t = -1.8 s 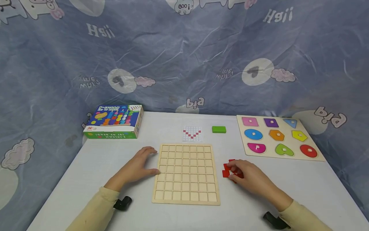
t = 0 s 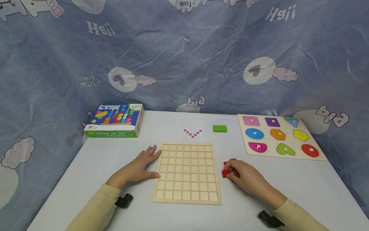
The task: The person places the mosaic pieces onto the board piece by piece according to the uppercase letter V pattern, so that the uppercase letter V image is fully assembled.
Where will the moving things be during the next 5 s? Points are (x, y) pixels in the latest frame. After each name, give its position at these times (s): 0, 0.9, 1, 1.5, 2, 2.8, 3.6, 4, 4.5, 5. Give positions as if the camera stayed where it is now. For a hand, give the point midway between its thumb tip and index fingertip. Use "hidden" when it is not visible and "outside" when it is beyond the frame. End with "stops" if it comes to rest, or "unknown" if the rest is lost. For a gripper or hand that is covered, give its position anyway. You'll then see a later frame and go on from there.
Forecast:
red square mosaic tile: (226, 173) (223, 173) (223, 173) (216, 175) (207, 178) (192, 182) (187, 185) stops
right hand: (230, 174) (228, 173) (227, 173) (220, 175) (211, 177) (196, 182) (190, 184) stops

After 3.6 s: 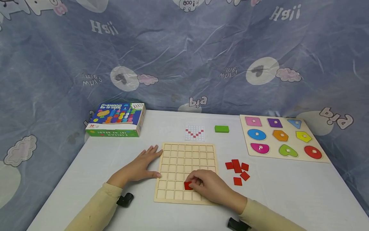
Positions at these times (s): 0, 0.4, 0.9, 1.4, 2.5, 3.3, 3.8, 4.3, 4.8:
right hand: (192, 185) (192, 187) (191, 187) (191, 187) (195, 185) (210, 180) (228, 176) (238, 178) (239, 181)

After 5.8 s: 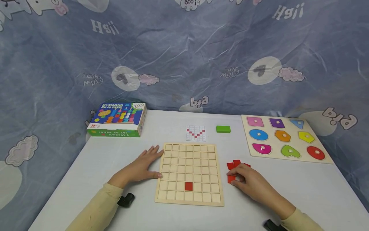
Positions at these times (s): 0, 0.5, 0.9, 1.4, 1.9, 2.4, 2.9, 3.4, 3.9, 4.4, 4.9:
red square mosaic tile: (231, 179) (231, 180) (231, 180) (228, 177) (223, 175) (214, 175) (202, 176) (194, 175) (187, 176) (181, 177) (180, 177)
right hand: (233, 180) (233, 181) (234, 180) (232, 178) (227, 175) (218, 175) (206, 176) (198, 174) (190, 176) (185, 177) (185, 177)

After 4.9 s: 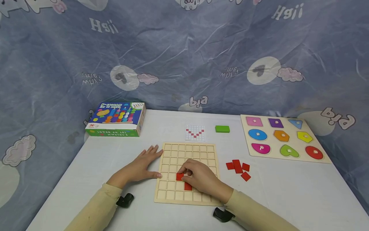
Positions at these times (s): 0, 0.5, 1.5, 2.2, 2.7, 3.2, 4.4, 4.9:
right hand: (185, 177) (184, 176) (185, 176) (194, 175) (208, 173) (225, 168) (230, 170) (230, 171)

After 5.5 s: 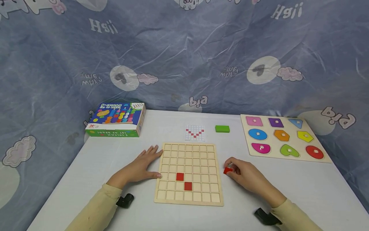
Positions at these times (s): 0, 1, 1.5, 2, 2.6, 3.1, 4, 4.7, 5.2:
red square mosaic tile: (228, 171) (221, 166) (212, 166) (203, 166) (191, 167) (182, 167) (173, 168) stops
right hand: (230, 171) (225, 166) (216, 165) (207, 166) (195, 166) (185, 165) (177, 166) stops

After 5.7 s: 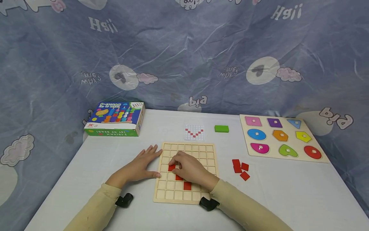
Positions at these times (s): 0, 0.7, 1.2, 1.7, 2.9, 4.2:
right hand: (175, 169) (178, 166) (187, 167) (199, 168) (228, 168) (240, 169)

